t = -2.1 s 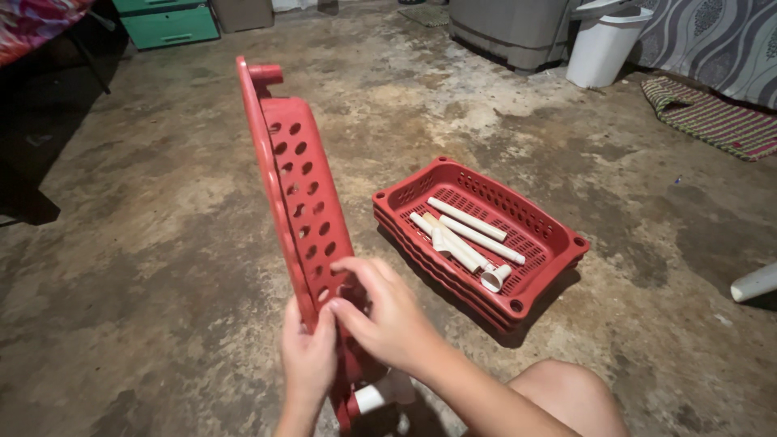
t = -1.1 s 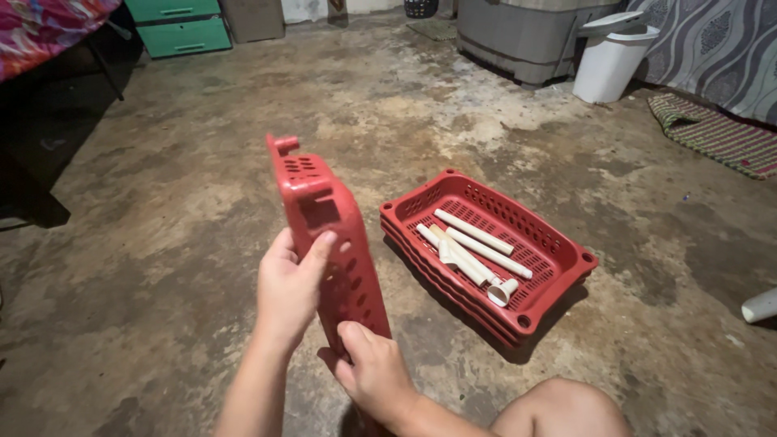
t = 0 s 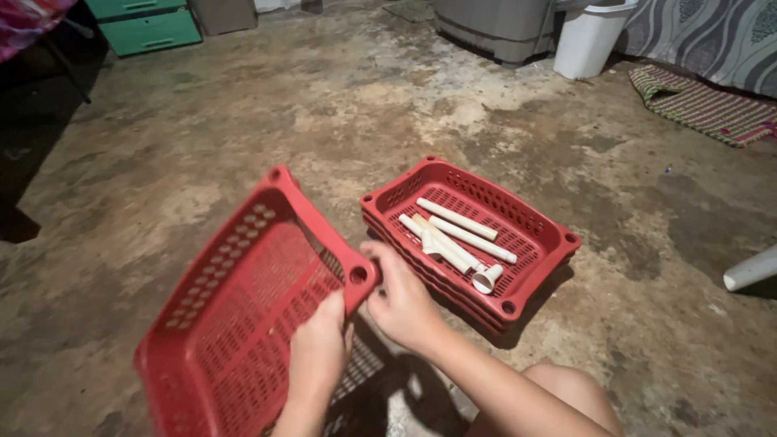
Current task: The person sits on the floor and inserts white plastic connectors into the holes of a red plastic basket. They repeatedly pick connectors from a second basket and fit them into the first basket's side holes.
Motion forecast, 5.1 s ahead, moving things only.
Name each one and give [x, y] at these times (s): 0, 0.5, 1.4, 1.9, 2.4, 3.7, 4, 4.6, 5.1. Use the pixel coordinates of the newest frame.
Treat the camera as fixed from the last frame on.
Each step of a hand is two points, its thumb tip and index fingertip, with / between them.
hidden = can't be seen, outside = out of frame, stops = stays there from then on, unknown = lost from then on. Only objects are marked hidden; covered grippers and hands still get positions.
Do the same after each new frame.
red perforated plastic basket: [249, 322] [273, 326] [306, 318] [325, 304] [325, 304] [325, 304] [314, 307] [287, 295] [269, 242]
white flared plastic connector: [430, 242] [430, 242] [430, 242] [430, 242] [424, 248] [454, 240] [450, 238] [444, 236] [387, 219]
left hand: [351, 322]/[349, 289] [367, 319]/[369, 316] [432, 324]/[412, 318] [465, 272]/[460, 247] [465, 280]/[457, 251] [451, 275]/[430, 250] [433, 350]/[420, 317] [400, 306]/[391, 272] [328, 234]/[291, 205]
right hand: [365, 288]/[367, 246] [394, 307]/[390, 269] [466, 285]/[458, 272] [483, 265]/[473, 239] [473, 281]/[471, 261] [459, 250]/[458, 231] [458, 254]/[459, 234] [453, 248]/[450, 224] [401, 236]/[397, 190]

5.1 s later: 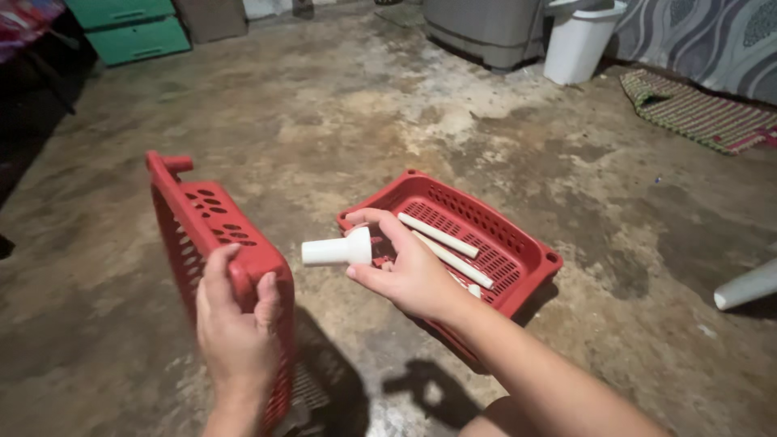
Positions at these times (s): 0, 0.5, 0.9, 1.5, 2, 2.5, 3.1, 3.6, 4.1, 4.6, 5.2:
red perforated plastic basket: [221, 273] [239, 297] [241, 292] [246, 292] [251, 288] [249, 294] [248, 292] [255, 294] stops
white flared plastic connector: [340, 250] [257, 289] [249, 294] [232, 302] [215, 306] [206, 310] [221, 311] [231, 318] [247, 312] [198, 333] [233, 315]
left hand: [272, 272]/[229, 243] [226, 296]/[180, 268] [228, 309]/[190, 279] [171, 356]/[184, 290] [185, 329]/[197, 289] [190, 329]/[199, 288] [184, 326]/[196, 291] [190, 325]/[202, 290] [188, 330]/[203, 293] [189, 324]/[204, 287] [188, 326]/[207, 287]
right hand: [350, 272]/[347, 222] [300, 306]/[293, 249] [303, 308]/[290, 252] [295, 316]/[274, 261] [291, 321]/[267, 260] [277, 309]/[265, 259] [261, 308]/[272, 265] [263, 271]/[278, 255] [271, 261]/[285, 268] [263, 328]/[265, 285] [274, 259]/[287, 280]

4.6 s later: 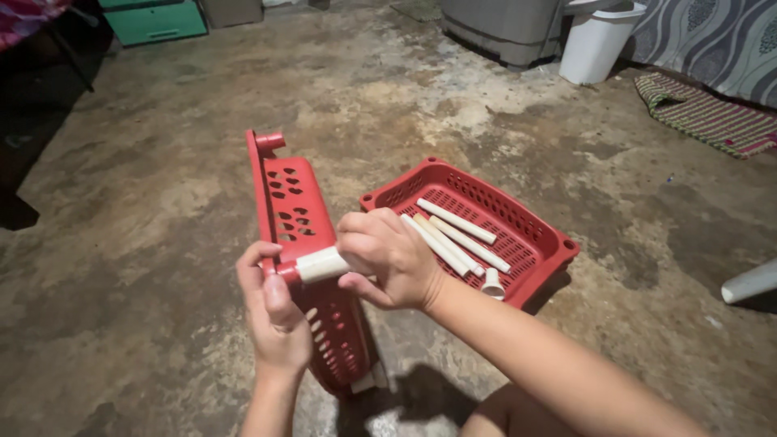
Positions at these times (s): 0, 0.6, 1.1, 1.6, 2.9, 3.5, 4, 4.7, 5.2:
right hand: [338, 283]/[341, 244] [341, 225]/[348, 246] [338, 252]/[343, 238] [343, 259]/[352, 230] [343, 221]/[351, 249] [343, 229]/[349, 230] [346, 268]/[350, 232] [341, 242]/[344, 217] [350, 228]/[357, 237]

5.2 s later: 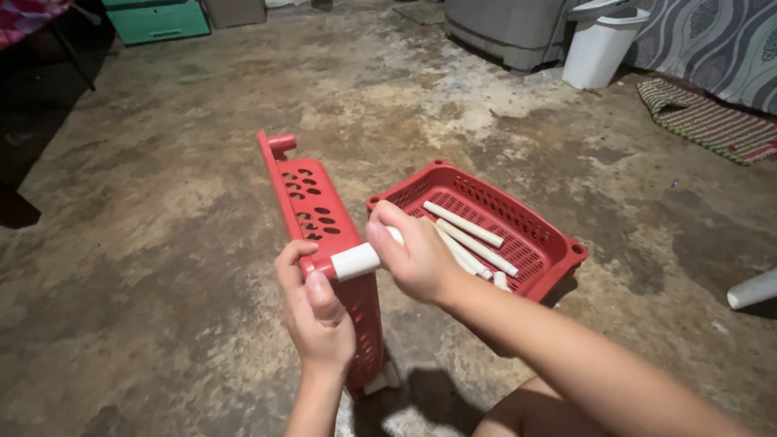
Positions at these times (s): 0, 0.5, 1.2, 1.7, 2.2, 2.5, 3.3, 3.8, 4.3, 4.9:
left hand: [314, 275]/[312, 247] [315, 273]/[310, 246] [317, 279]/[312, 253] [317, 277]/[313, 252] [330, 277]/[320, 249] [319, 275]/[311, 249] [322, 279]/[315, 252] [328, 278]/[318, 251] [331, 280]/[321, 254] [335, 278]/[322, 251]
right hand: [376, 230]/[381, 238] [368, 266]/[373, 233] [383, 241]/[381, 218] [382, 230]/[379, 241] [375, 263]/[380, 238] [373, 235]/[378, 241] [378, 228]/[384, 247] [373, 267]/[381, 242] [389, 231]/[387, 221] [379, 227]/[383, 256]

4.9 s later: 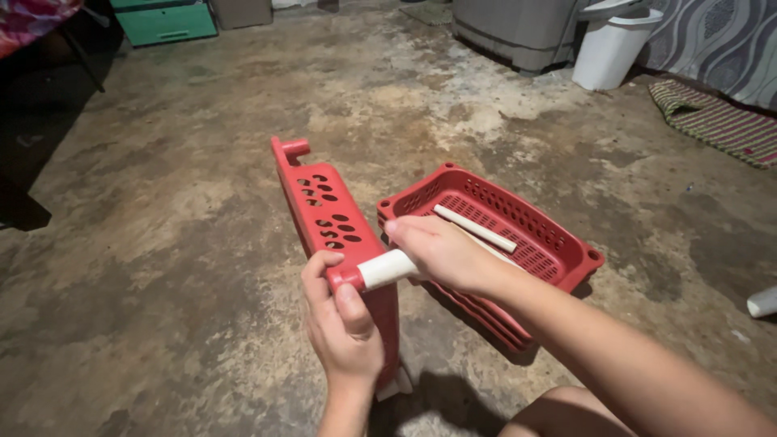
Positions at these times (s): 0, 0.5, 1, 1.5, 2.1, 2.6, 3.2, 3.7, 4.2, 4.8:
red perforated plastic basket: [342, 263] [339, 262] [338, 259] [330, 262] [329, 263] [333, 259] [329, 258] [333, 260] [329, 260] [326, 257]
right hand: [392, 230]/[396, 259] [397, 237]/[395, 238] [395, 279]/[394, 235] [390, 236]/[400, 253] [396, 256]/[392, 238] [404, 250]/[401, 226] [407, 243]/[399, 235] [396, 277]/[397, 233] [393, 236]/[399, 249] [399, 240]/[397, 234]

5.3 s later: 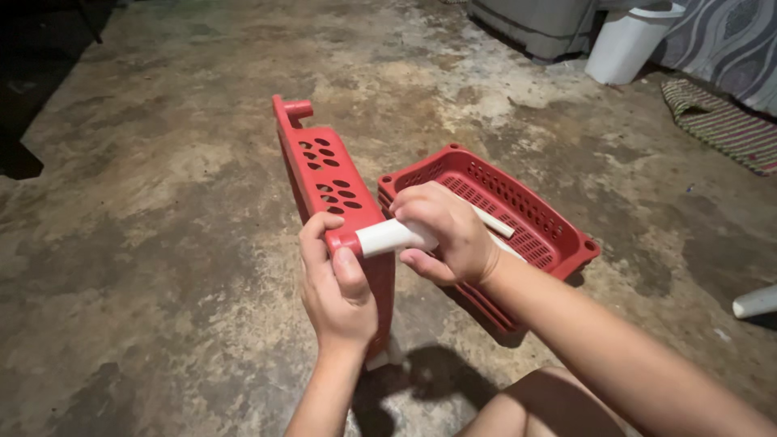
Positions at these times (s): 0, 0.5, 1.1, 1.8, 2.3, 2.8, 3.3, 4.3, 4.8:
right hand: [398, 259]/[400, 215] [403, 208]/[400, 213] [407, 232]/[409, 201] [407, 233]/[390, 210] [398, 232]/[398, 219] [390, 258]/[373, 207] [377, 216]/[390, 221] [365, 204]/[386, 213] [375, 203]/[387, 211]

